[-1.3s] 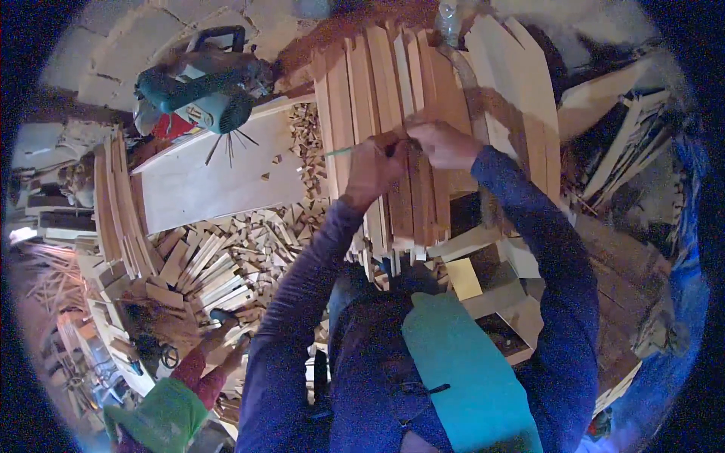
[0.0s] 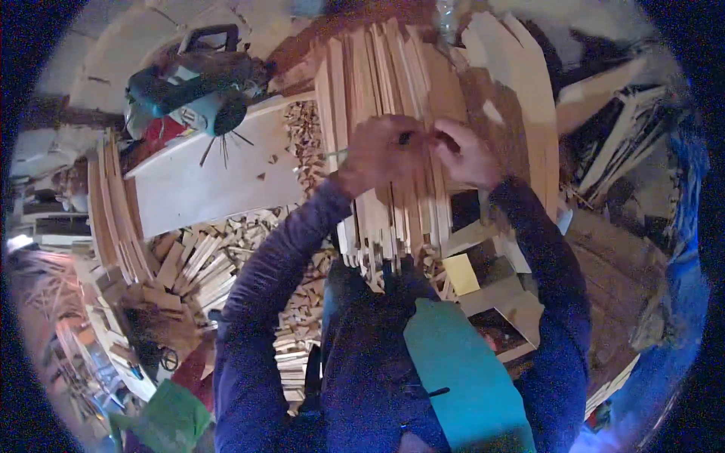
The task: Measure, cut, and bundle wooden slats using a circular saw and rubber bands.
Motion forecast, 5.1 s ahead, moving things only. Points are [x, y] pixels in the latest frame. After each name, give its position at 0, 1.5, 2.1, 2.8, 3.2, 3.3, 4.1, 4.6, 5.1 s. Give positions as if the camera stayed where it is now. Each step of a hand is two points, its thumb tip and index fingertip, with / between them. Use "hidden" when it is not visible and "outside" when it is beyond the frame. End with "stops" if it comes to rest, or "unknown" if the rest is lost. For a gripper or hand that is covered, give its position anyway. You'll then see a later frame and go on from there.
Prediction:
bundle of wooden slats: [383, 142] [381, 137] [377, 134] [388, 143] [397, 138] [388, 142] [398, 145] [393, 145] [388, 147]
green tying string: [425, 138] [356, 147] [430, 136] [403, 147] [408, 140] [392, 144] [411, 149] [410, 147] [421, 149]
left hand: [412, 144]/[402, 131] [447, 136]/[440, 135] [416, 128]/[404, 122] [387, 146]/[382, 148] [373, 141]/[369, 151] [359, 142]/[356, 153] [360, 147]/[357, 150] [378, 125]/[383, 123] [416, 150]/[400, 134]
right hand: [425, 142]/[417, 127] [446, 140]/[439, 136] [439, 135]/[441, 134] [441, 149]/[436, 140] [441, 143]/[437, 136] [430, 144]/[426, 137] [437, 147]/[434, 142] stops

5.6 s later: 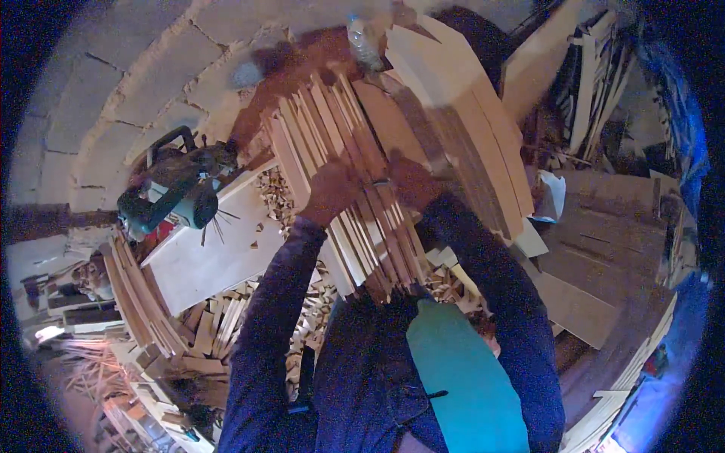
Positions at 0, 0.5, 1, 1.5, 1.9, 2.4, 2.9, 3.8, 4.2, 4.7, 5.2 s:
green tying string: [374, 182] [371, 182] [357, 190] [370, 186] [366, 185] [356, 189] [357, 177] [351, 173] [350, 173] [379, 177] [376, 184]
left hand: [359, 178]/[348, 169] [355, 168]/[344, 166] [329, 163]/[317, 163] [357, 202]/[354, 188] [357, 199]/[351, 190] [333, 197]/[327, 195] [341, 201]/[348, 190] [360, 194]/[361, 176] [363, 188]/[361, 170] [361, 193]/[361, 168] [366, 191]/[365, 175]
right hand: [388, 172]/[379, 167] [391, 183]/[386, 175] [395, 204]/[370, 180] [394, 198]/[372, 184] [387, 187]/[380, 182] [377, 191]/[376, 182] [357, 173]/[352, 175] [363, 180]/[363, 182] [366, 179]/[370, 178] [375, 175]/[377, 180] [380, 185]/[378, 177]

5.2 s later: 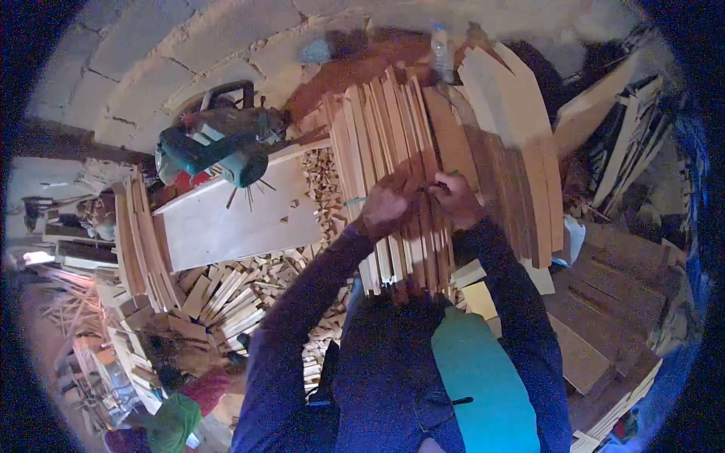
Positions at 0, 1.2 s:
green tying string: [419, 190] [404, 181]
left hand: [415, 194]/[418, 178] [352, 240]/[357, 237]
right hand: [428, 191]/[428, 183] [452, 239]/[434, 245]

